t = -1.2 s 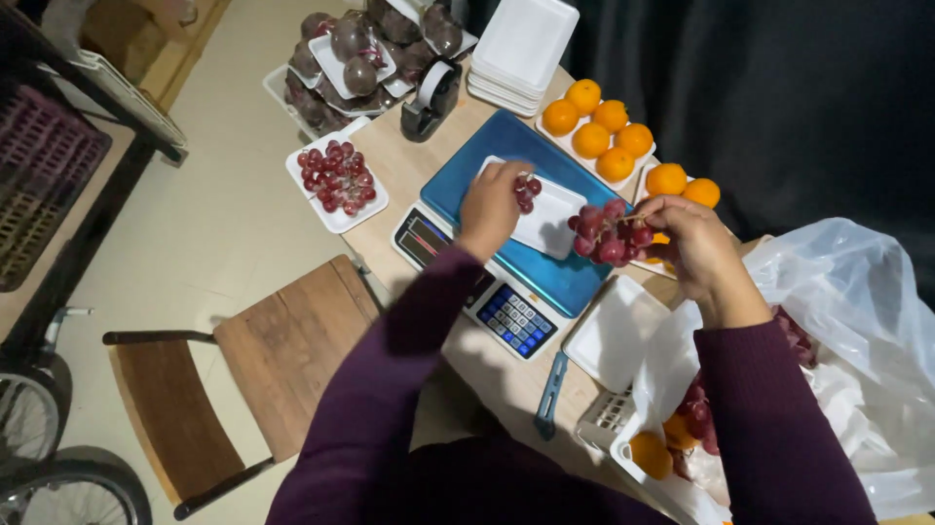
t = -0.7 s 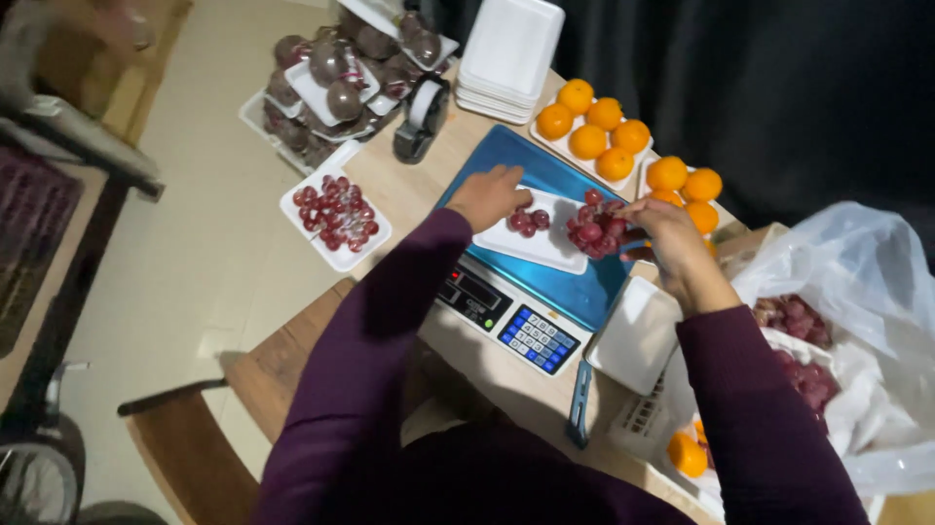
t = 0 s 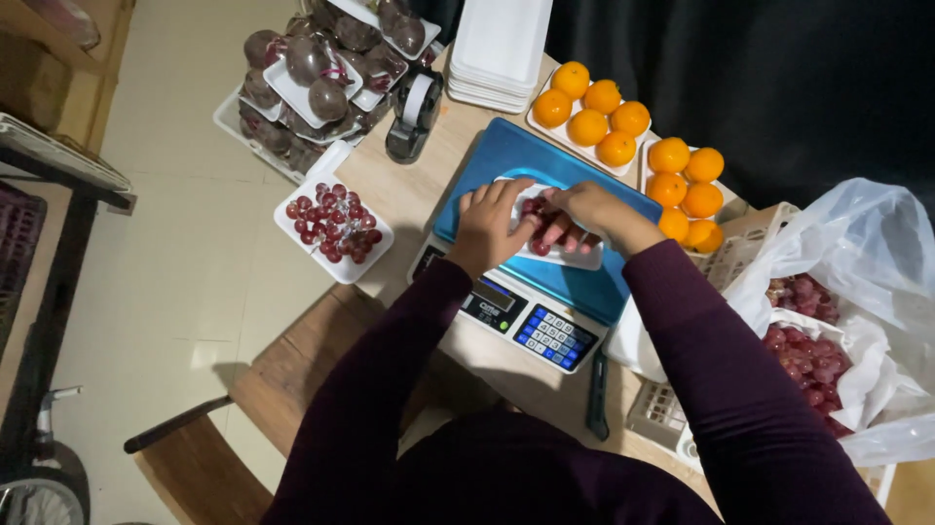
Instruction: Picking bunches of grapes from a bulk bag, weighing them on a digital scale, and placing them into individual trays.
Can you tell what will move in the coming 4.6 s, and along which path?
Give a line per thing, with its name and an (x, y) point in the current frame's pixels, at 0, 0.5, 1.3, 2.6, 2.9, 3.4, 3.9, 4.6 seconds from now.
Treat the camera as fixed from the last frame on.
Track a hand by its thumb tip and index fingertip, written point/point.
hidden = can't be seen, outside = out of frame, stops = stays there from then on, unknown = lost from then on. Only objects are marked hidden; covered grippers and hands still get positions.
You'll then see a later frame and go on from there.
left hand: (531, 222)/(532, 184) (516, 211)/(515, 207) (414, 267)/(414, 253) (600, 384)/(603, 378) (581, 256)/(584, 224) (555, 204)/(552, 191) (556, 204)/(553, 190) (562, 228)/(556, 204)
right hand: (548, 198)/(542, 212) (572, 225)/(570, 192) (708, 296)/(701, 281) (637, 228)/(630, 228) (579, 207)/(564, 189) (574, 212)/(574, 203) (565, 211)/(575, 207) (572, 224)/(580, 215)

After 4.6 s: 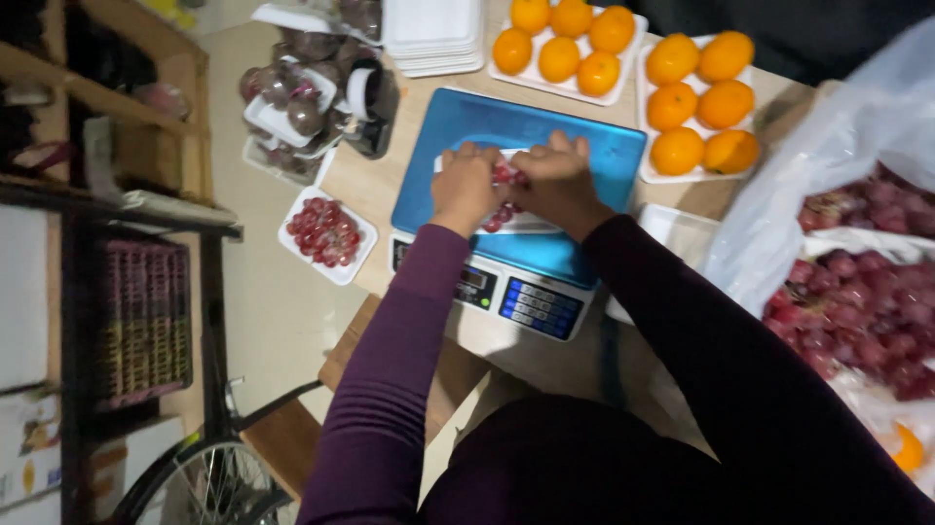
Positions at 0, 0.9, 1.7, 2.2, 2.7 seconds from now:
white foam tray: (501, 191) (495, 194) (524, 198) (499, 193) (499, 193)
left hand: (511, 192)/(500, 167) (503, 188)/(496, 174) (564, 223)/(551, 196) (592, 289)/(586, 265) (631, 343)/(642, 335)
right hand: (516, 187)/(521, 176) (519, 175)/(522, 157) outside outside (773, 395)/(774, 396)

